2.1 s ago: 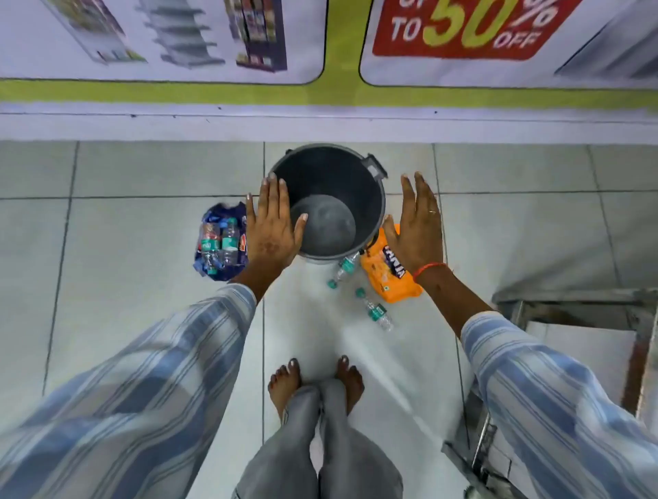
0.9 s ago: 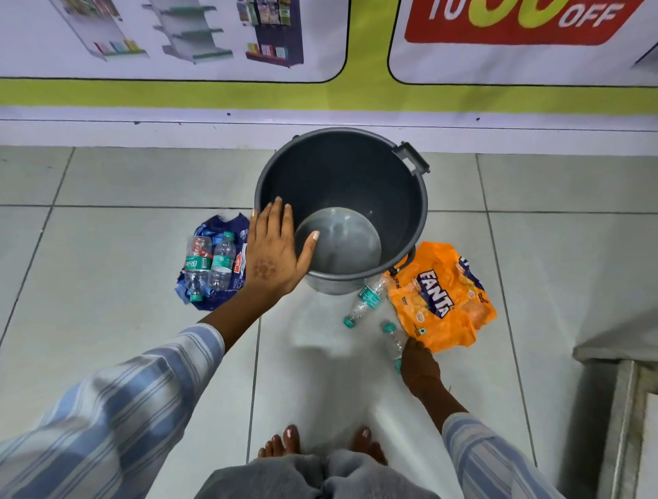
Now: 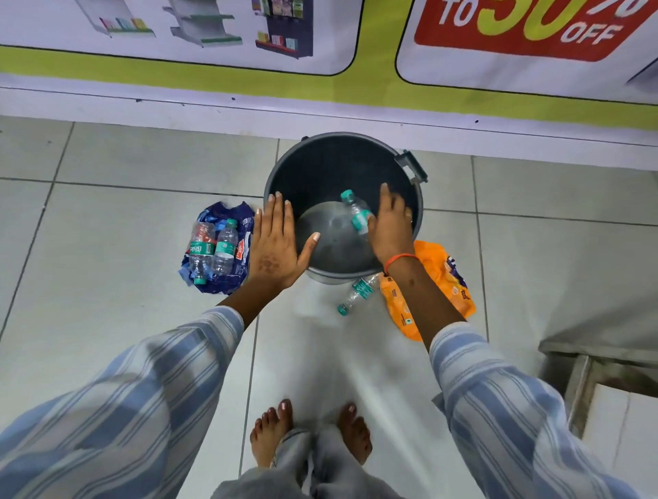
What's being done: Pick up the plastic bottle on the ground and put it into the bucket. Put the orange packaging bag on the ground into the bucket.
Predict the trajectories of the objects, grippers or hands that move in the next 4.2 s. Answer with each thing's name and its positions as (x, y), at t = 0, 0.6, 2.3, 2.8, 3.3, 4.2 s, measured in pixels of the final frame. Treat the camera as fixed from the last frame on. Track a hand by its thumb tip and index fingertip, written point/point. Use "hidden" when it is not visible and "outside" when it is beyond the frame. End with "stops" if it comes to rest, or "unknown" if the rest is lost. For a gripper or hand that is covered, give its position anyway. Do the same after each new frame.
clear plastic bottle with green label: (359, 215) (338, 223) stops
clear plastic bottle with green label: (361, 291) (360, 290) (357, 229) (357, 229) (357, 229) hidden
orange Fanta packaging bag: (434, 288) (434, 288) (428, 287) (414, 291) (399, 294) (395, 164)
right hand: (378, 211)/(394, 186) (361, 286)/(381, 289) (439, 288)/(472, 286) unknown

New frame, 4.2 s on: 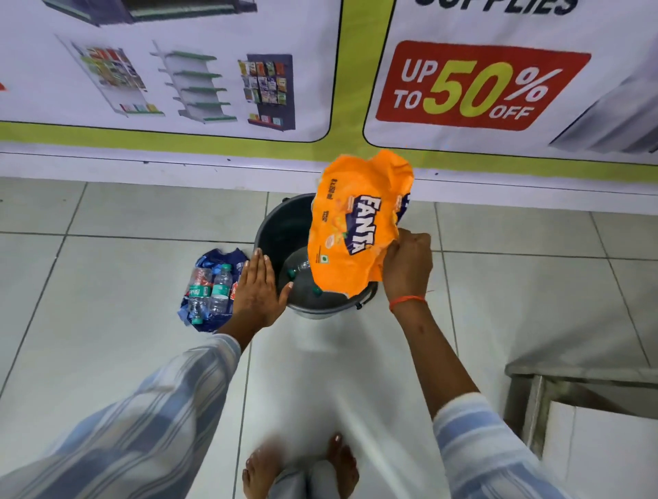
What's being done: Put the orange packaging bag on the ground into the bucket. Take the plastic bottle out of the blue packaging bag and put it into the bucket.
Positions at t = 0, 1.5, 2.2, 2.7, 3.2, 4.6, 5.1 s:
orange Fanta packaging bag: (357, 221) (311, 262) stops
clear plastic bottle with green label: hidden (221, 279) (251, 220) (294, 287) stops
clear plastic bottle with green label: (198, 294) (198, 294) (198, 294) (198, 294) (216, 286) (293, 271) (293, 271)
left hand: (287, 281)/(264, 254) (231, 299)/(216, 275) (256, 247)/(232, 213) (287, 248)/(271, 224) (217, 301)/(195, 293) (267, 253)/(240, 238) (238, 315)/(222, 294)
right hand: (395, 238)/(394, 237) (310, 281)/(319, 252) (341, 267)/(366, 248) (345, 266)/(375, 247) (342, 266)/(370, 245) stops

